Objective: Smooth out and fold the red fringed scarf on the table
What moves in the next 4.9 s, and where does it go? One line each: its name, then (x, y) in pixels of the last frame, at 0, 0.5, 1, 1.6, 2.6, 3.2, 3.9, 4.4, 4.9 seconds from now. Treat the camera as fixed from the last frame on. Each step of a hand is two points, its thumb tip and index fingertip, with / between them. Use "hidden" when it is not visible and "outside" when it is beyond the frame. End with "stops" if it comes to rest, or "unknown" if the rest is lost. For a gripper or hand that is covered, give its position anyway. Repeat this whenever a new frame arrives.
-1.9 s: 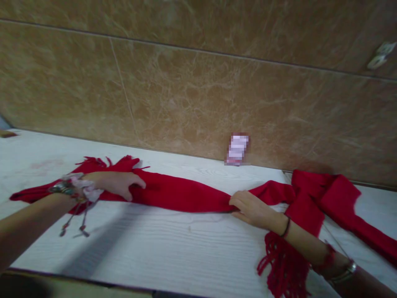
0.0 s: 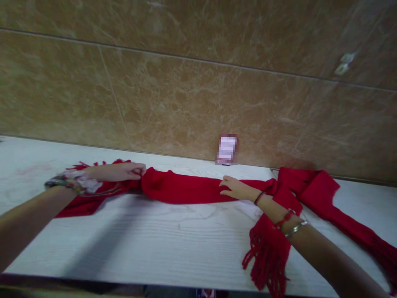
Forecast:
red fringed scarf: (174, 188) (170, 180) (172, 181) (160, 181) (160, 178) (175, 172) (186, 149) (178, 172) (179, 169)
left hand: (142, 176)/(140, 179) (150, 164)/(146, 168) (159, 168)/(161, 165) (191, 187)/(196, 177) (196, 184)/(204, 179) (163, 170)/(170, 167) (162, 161)/(178, 150) (203, 199)/(214, 188) (224, 184)/(231, 180)
right hand: (221, 193)/(218, 187) (233, 183)/(229, 181) (233, 180)/(224, 175) (229, 184)/(226, 174) (264, 191)/(276, 179) (280, 193)/(272, 180) (347, 168)/(331, 155) (328, 173)/(310, 163) unknown

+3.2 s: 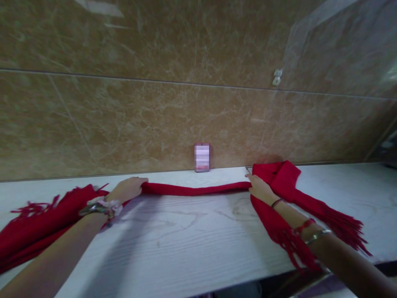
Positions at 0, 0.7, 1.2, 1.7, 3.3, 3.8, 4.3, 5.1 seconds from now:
red fringed scarf: (152, 189) (157, 165) (153, 189) (155, 186) (152, 187) (154, 186) (140, 196) (147, 190)
left hand: (139, 190)/(147, 185) (135, 181)/(152, 167) (182, 211)/(193, 197) (203, 191)/(210, 186) (162, 174)/(161, 178) (190, 181)/(195, 175) (197, 187)/(201, 181) (199, 186)/(205, 178)
right hand: (254, 189)/(247, 178) (295, 158)/(283, 149) (285, 164)/(272, 158) unknown

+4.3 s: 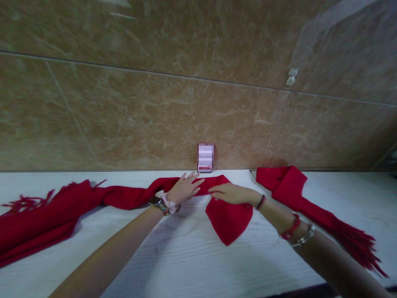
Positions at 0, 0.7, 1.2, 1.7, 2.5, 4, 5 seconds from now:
red fringed scarf: (140, 197) (148, 190) (159, 185) (166, 192) (179, 197) (184, 201) (181, 202)
left hand: (199, 189)/(204, 182) (201, 188)/(208, 180) (149, 187)/(156, 182) unknown
right hand: (214, 196)/(209, 197) (221, 232)/(211, 220) (231, 193)/(230, 192) (213, 194)/(210, 192) (194, 194)/(188, 186) (194, 189)/(188, 186) (177, 190)/(177, 190)

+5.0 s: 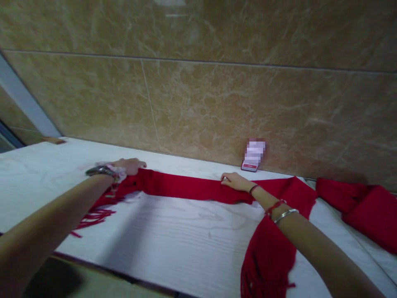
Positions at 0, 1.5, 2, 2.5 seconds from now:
red fringed scarf: (226, 193) (196, 189) (196, 184) (211, 188)
left hand: (147, 172)/(148, 168) (74, 154)/(82, 156) unknown
right hand: (224, 181)/(223, 181) (171, 181)/(172, 179) (195, 179)/(192, 172) (223, 182)/(221, 182)

